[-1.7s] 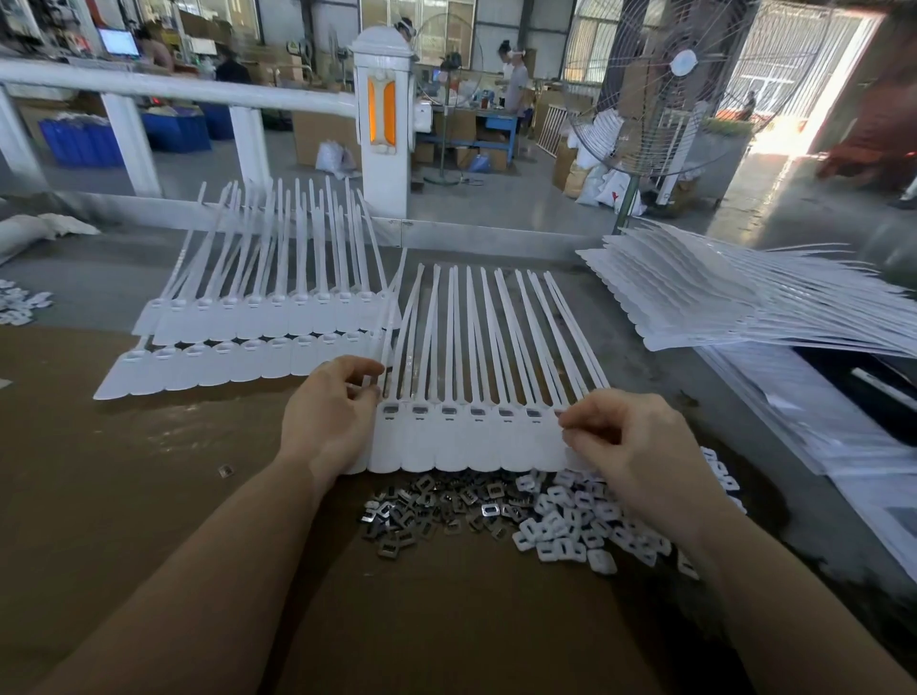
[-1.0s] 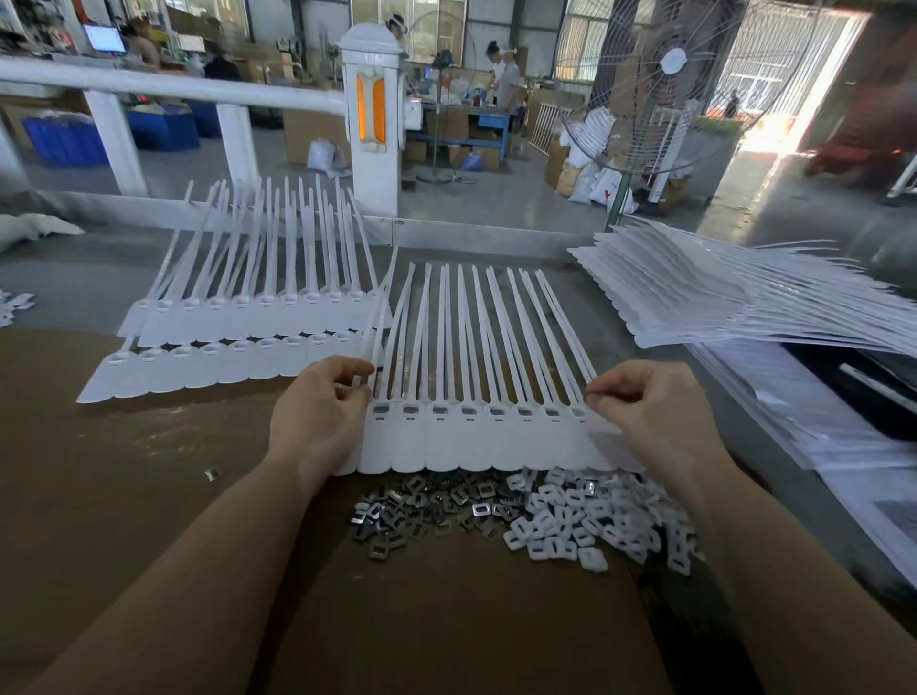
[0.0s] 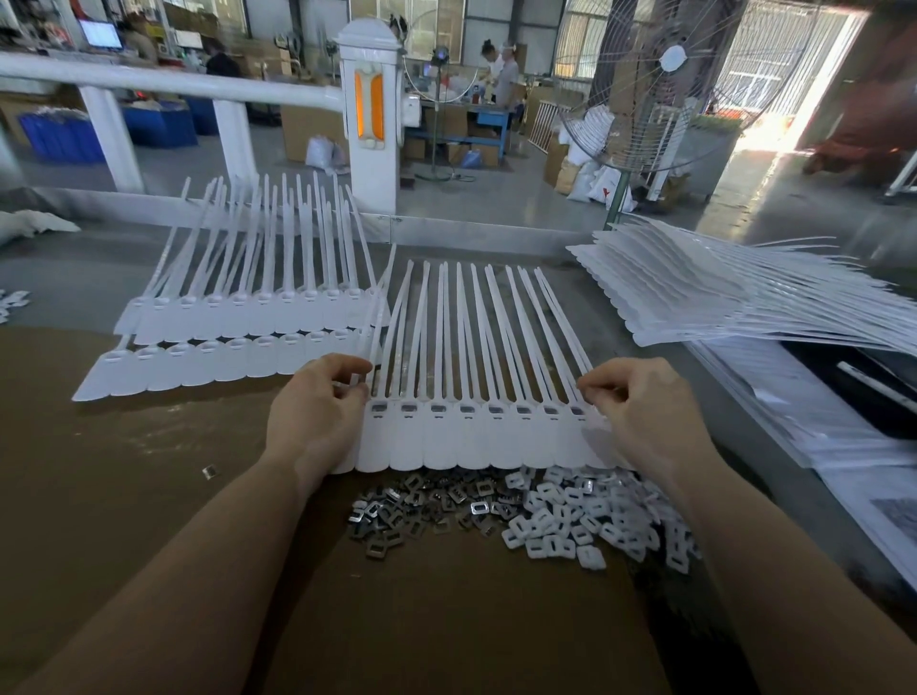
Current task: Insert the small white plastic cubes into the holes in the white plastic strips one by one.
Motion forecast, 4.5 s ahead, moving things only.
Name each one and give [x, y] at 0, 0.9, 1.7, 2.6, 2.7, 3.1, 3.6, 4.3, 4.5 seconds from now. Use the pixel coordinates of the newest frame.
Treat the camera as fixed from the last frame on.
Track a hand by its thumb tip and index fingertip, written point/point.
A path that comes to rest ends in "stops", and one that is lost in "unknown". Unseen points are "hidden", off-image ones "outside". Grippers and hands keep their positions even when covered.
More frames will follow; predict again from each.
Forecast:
small metal clip: hidden [483, 489] [601, 402] [602, 404] [604, 410] stops
right hand: [591, 381]/[573, 380] [470, 478]/[466, 470] [600, 399]/[593, 398] [604, 397]/[596, 391] [611, 391]/[599, 387] [625, 407]/[593, 396] [633, 411]/[601, 403] [625, 407]/[597, 399] [637, 414]/[598, 404]

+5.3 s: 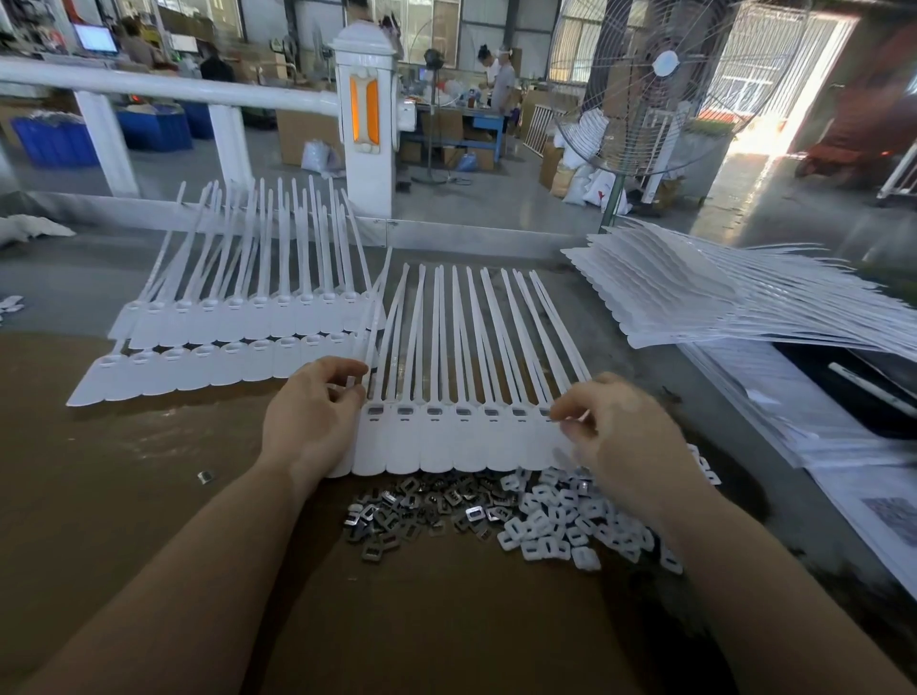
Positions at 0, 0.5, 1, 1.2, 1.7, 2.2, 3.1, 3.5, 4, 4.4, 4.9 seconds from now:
small white plastic cube: hidden hidden [509, 481] [511, 426] [441, 401] [367, 372] [346, 400] stops
left hand: [356, 377]/[364, 361] [357, 376]/[364, 360] [353, 370]/[363, 360] [365, 369]/[371, 359] [437, 402]/[450, 389] [365, 367]/[369, 372] [344, 393]/[348, 395] [351, 397]/[342, 386] [352, 393]/[350, 380] [472, 448]/[473, 452] [569, 459]/[567, 460]
right hand: [554, 412]/[540, 407] [504, 462]/[492, 463] [500, 457]/[490, 460] [510, 417]/[499, 422] [443, 396]/[439, 388] [523, 389]/[515, 389] [557, 411]/[551, 409] stops

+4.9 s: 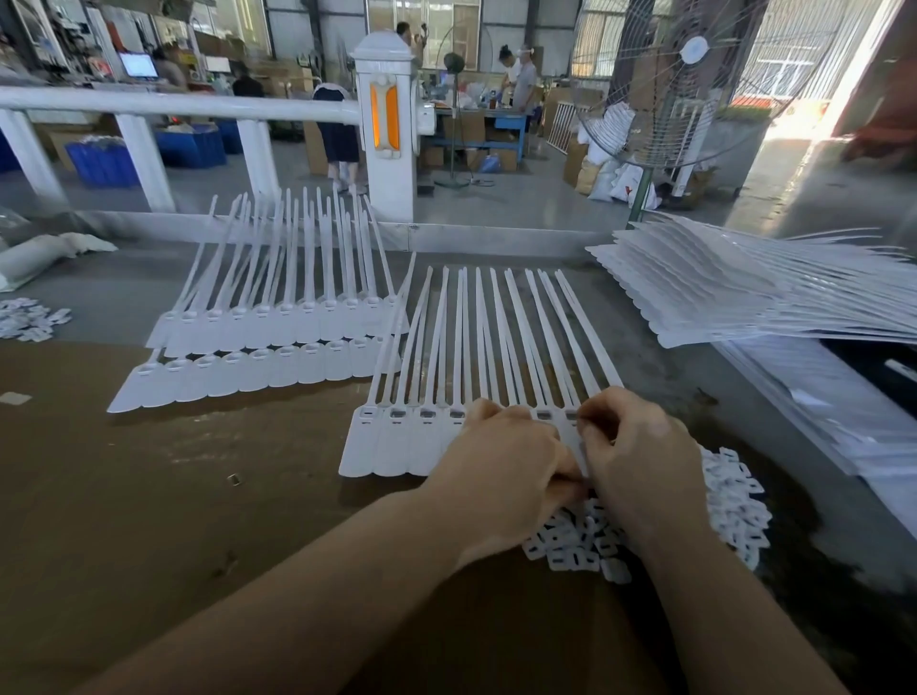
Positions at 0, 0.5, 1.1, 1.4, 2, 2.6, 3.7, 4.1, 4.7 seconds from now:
small white plastic cube: [585, 489] [549, 456] [402, 393] [400, 406] stops
left hand: [596, 466]/[594, 467] [560, 445]/[567, 447] [396, 390]/[409, 386] [402, 396]/[407, 398] [408, 402]/[414, 402] [403, 399]/[412, 394] [375, 385]/[387, 373] [401, 396]/[396, 385] [408, 379]/[402, 365]

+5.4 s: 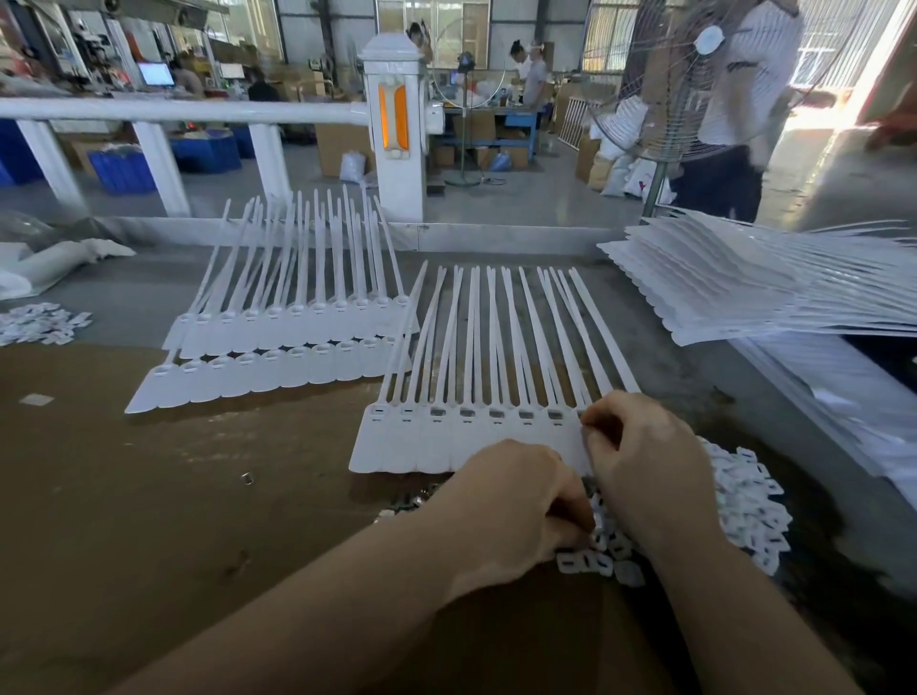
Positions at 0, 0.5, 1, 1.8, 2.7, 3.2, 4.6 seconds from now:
small white plastic cube: [587, 536] [474, 427] [466, 438] [434, 390] [440, 406] stops
small white plastic cube: hidden [468, 445] [487, 465] [487, 465] [487, 465] [487, 465] [462, 406]
left hand: [599, 520]/[611, 502] [476, 428]/[487, 420] [470, 440]/[480, 436] [435, 387]/[437, 387] [447, 405]/[449, 402] [437, 375]/[444, 377] [456, 395]/[461, 400]

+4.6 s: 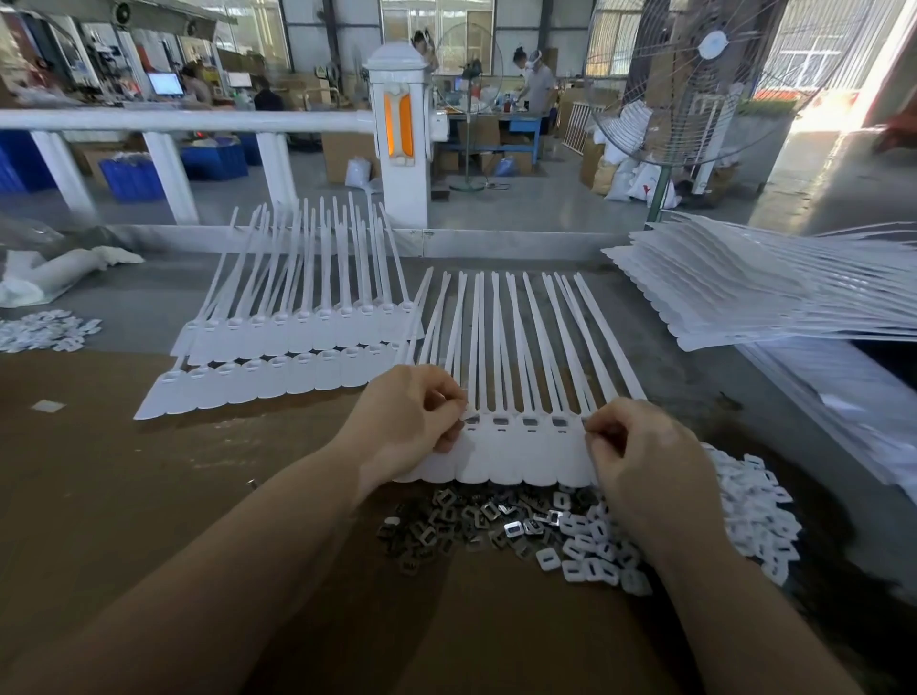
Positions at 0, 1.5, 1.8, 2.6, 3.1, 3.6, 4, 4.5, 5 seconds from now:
small white plastic cube: hidden hidden hidden hidden hidden [579, 520] [575, 520] [543, 469] [496, 404]
left hand: [462, 401]/[467, 406] [462, 409]/[459, 412] [461, 410]/[465, 409] [536, 486]/[549, 488] [576, 505]/[590, 494] [587, 516]/[593, 501] [593, 525]/[589, 507] [552, 469]/[549, 463] [495, 400]/[507, 399]

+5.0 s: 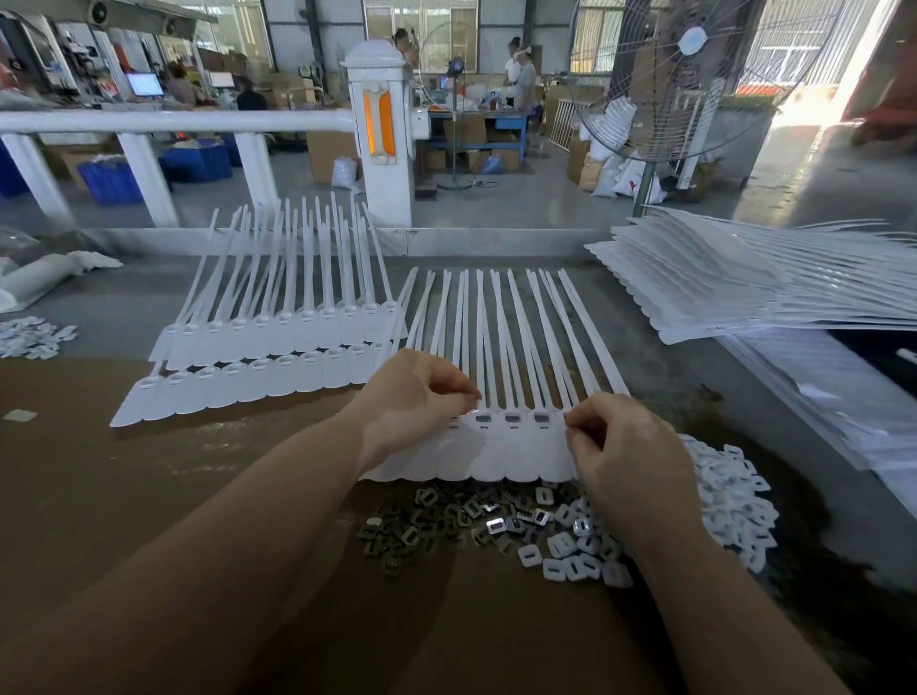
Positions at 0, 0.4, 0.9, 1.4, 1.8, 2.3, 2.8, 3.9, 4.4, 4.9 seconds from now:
small white plastic cube: [545, 496] [545, 496] [545, 496] [545, 496] [545, 496] [545, 496] [545, 496] [502, 399] [512, 412] [512, 414]
left hand: [478, 397]/[489, 396] [483, 400]/[484, 399] [487, 406]/[485, 406] [488, 401]/[483, 403] [487, 408]/[486, 408] [488, 412]/[483, 401] [547, 476]/[567, 474] [500, 394]/[507, 395] [509, 400]/[511, 401] [512, 408]/[511, 408]

